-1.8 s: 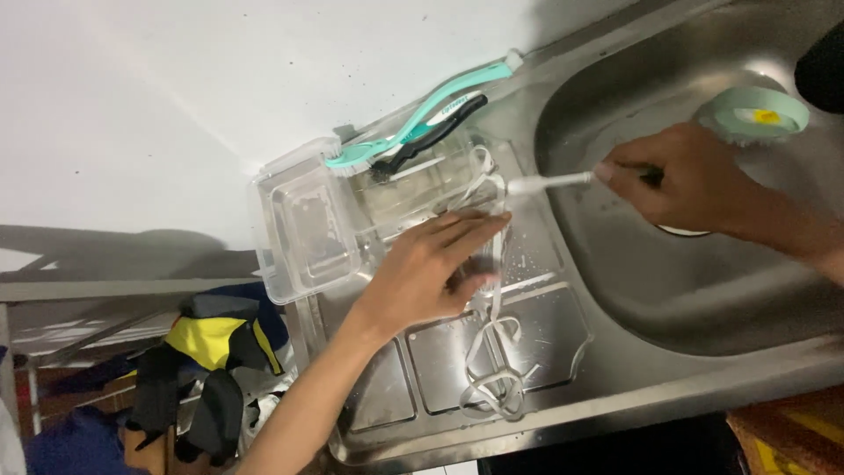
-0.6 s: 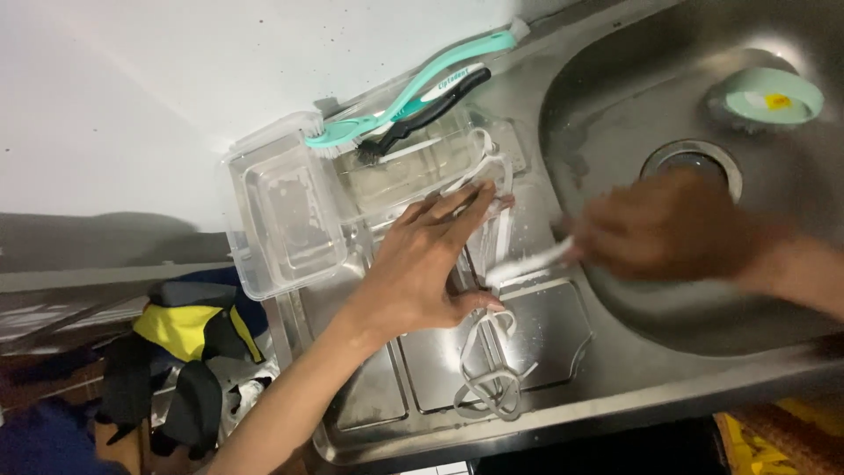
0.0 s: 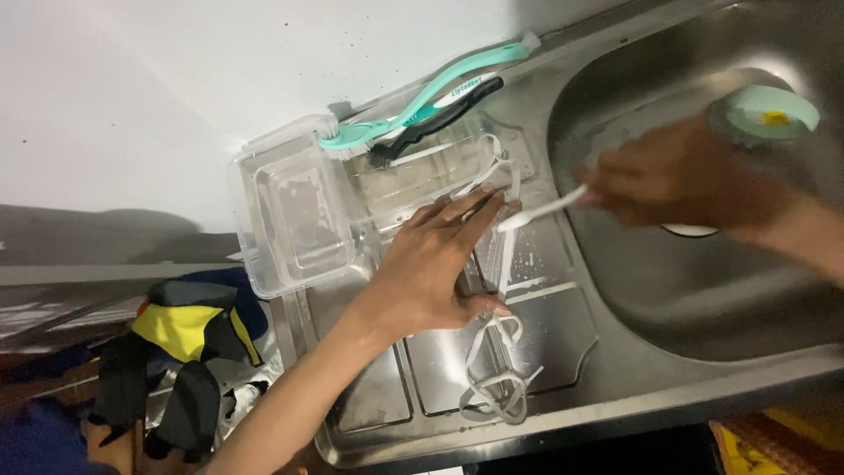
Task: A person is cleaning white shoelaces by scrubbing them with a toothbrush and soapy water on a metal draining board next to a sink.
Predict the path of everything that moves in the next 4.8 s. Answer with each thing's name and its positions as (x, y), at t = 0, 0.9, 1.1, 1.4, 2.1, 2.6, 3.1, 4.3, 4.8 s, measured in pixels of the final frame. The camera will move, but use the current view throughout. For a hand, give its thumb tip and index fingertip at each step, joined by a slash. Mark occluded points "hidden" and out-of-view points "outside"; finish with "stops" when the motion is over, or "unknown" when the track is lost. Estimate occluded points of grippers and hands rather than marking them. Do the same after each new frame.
white toothbrush: (575, 195) (552, 247) (574, 192) (572, 191) (563, 226) (573, 192) (557, 250) (583, 196) (577, 199)
white shoelace: (505, 274) (502, 274) (505, 274) (504, 275) (501, 278) (504, 278) (505, 273) (522, 266) (524, 266)
left hand: (514, 318)/(506, 199) (512, 317)/(502, 197) (511, 317)/(501, 197) (512, 319)/(502, 200) (511, 323)/(510, 205) (514, 320)/(502, 200) (519, 322)/(513, 203) (490, 254)/(530, 213) (510, 249)/(531, 197)
right hand: (584, 201)/(585, 177) (558, 249)/(541, 226) (589, 187)/(577, 172) (581, 190)/(564, 176) (578, 216)/(558, 204) (591, 182)/(581, 172) (574, 246)/(566, 232) (589, 197)/(589, 175) (587, 205)/(588, 174)

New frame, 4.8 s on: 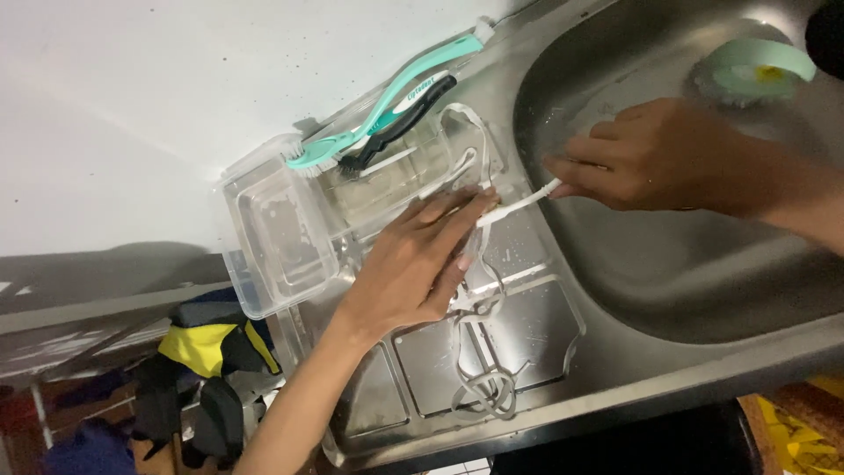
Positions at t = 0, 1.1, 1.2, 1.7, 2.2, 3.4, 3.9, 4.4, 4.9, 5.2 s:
white toothbrush: (549, 187) (556, 259) (556, 249) (572, 241) (545, 214) (544, 241) (559, 250) (563, 183) (544, 222) (541, 203)
white shoelace: (488, 267) (499, 270) (496, 267) (500, 267) (498, 265) (495, 264) (512, 258) (481, 268) stops
left hand: (471, 252)/(490, 195) (439, 232)/(465, 175) (446, 238)/(483, 191) (516, 279)/(479, 180) (532, 308)/(481, 178) (510, 308)/(479, 316) (465, 324)/(479, 328) (460, 322)/(475, 337) (474, 288)/(475, 307) (475, 291)/(478, 304)
right hand: (560, 192)/(557, 161) (571, 265)/(561, 238) (570, 250)/(559, 230) (587, 229)/(576, 207) (550, 219)/(560, 193) (557, 243)/(557, 220) (578, 253)/(566, 228) (591, 178)/(612, 185) (566, 221)/(561, 202) (571, 203)/(555, 185)

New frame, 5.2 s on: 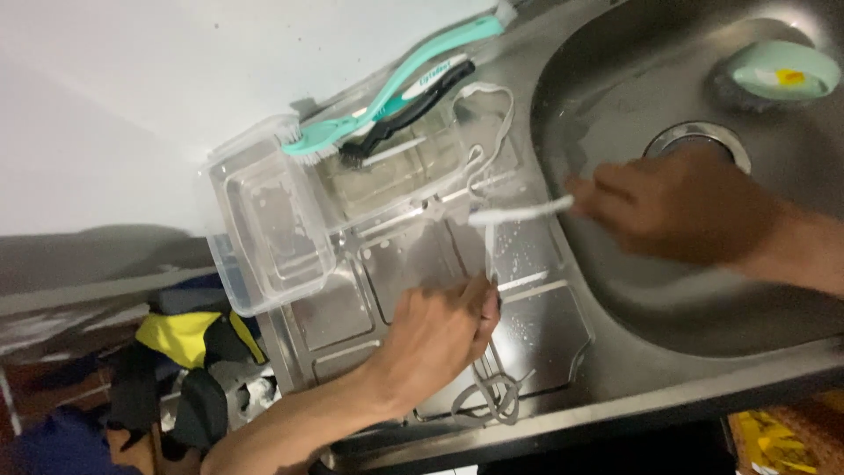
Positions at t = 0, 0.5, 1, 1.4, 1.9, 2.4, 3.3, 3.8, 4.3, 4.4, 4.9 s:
white toothbrush: (555, 206) (556, 216) (560, 191) (558, 205) (566, 245) (588, 125) (555, 183) (565, 221) (556, 224) (548, 268) (565, 200)
left hand: (484, 297)/(486, 310) (454, 320)/(482, 339) (473, 323)/(484, 341) (481, 334)/(490, 346) (481, 341)/(484, 349) (470, 342)/(490, 351) (481, 344)/(487, 344) (488, 311)/(470, 337) (459, 327)/(479, 342) (459, 330)/(480, 339) (464, 330)/(480, 333)
right hand: (587, 208)/(572, 188) (583, 211)/(585, 207) (596, 175)/(595, 176) (590, 197)/(597, 196) (596, 240)/(568, 232) (618, 118)/(608, 105) (580, 197)/(584, 210) (603, 228)/(584, 206) (592, 218)/(579, 198) (567, 279)/(563, 245) (606, 197)/(596, 180)

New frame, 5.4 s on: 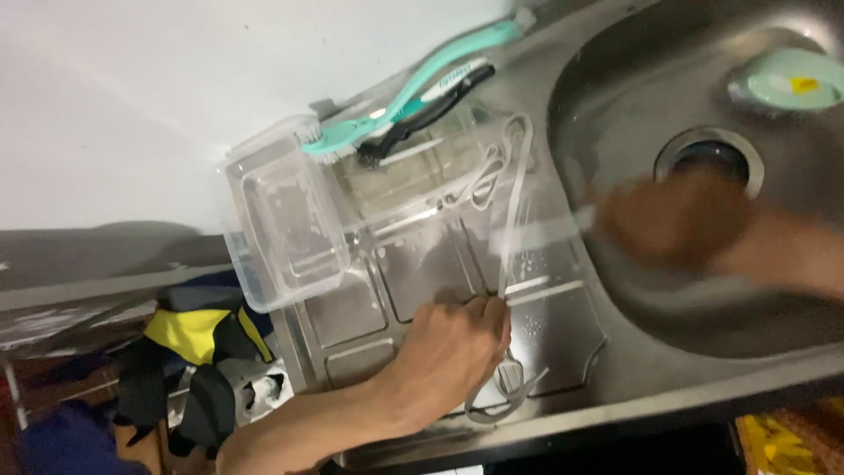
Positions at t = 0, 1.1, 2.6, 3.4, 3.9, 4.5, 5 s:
white toothbrush: (574, 222) (562, 268) (562, 246) (577, 177) (574, 154) (569, 174) (562, 250)
left hand: (491, 319)/(488, 337) (481, 336)/(489, 337) (521, 314)/(488, 317) (471, 315)/(491, 318) (470, 315)/(489, 317) (458, 320)/(480, 329) (471, 327)/(484, 320)
right hand: (606, 225)/(601, 214) (585, 275)/(576, 240) (584, 247)/(577, 212) (598, 177)/(598, 157) (587, 159)/(604, 139) (611, 169)/(614, 170) (585, 257)/(568, 225)

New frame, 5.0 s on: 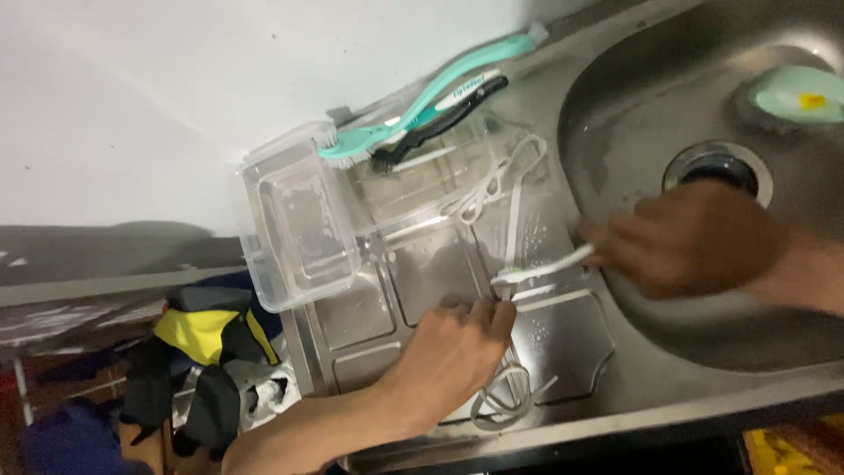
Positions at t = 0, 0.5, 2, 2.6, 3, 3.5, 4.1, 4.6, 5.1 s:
white toothbrush: (574, 257) (577, 246) (577, 220) (571, 266) (573, 228) (565, 265) (580, 179) (572, 241) (563, 282)
white shoelace: (509, 264) (506, 281) (504, 276) (506, 271) (503, 274) (498, 269) (503, 277) stops
left hand: (481, 331)/(495, 324) (472, 328)/(486, 337) (469, 329)/(485, 342) (500, 331)/(488, 329) (501, 332)/(488, 333) (488, 327)/(495, 315) (497, 329)/(485, 344) (486, 331)/(487, 339) (491, 334)/(483, 349)
right hand: (596, 265)/(580, 233) (601, 250)/(614, 240) (607, 223)/(600, 196) (595, 271)/(583, 247) (616, 218)/(610, 220) (591, 263)/(570, 243) (601, 179)/(615, 163) (596, 243)/(581, 219) (578, 288)/(569, 251)

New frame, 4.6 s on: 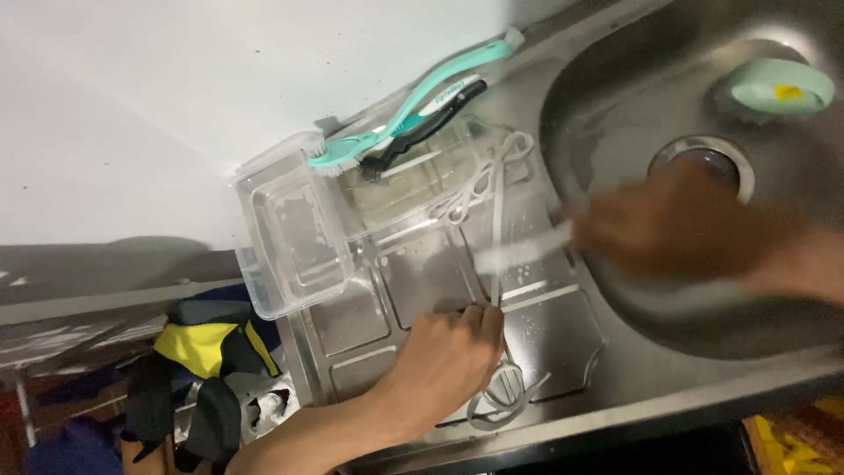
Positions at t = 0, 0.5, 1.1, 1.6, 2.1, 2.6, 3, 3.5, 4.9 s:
white toothbrush: (557, 237) (550, 278) (546, 205) (562, 224) (564, 199) (559, 190) (555, 246) (555, 231) (556, 258)
left hand: (479, 331)/(479, 338) (483, 333)/(476, 348) (483, 353)/(482, 352) (493, 345)/(484, 350) (486, 336)/(486, 341) (495, 342)/(487, 335) (499, 323)/(492, 338) (485, 335)/(486, 331) (489, 343)/(486, 327)
right hand: (580, 239)/(563, 216) (565, 283)/(554, 247) (575, 202)/(561, 184) (608, 217)/(584, 212) (596, 197)/(585, 183) (606, 181)/(598, 184) (573, 255)/(579, 229) (564, 236)/(597, 215) (577, 261)/(563, 237)

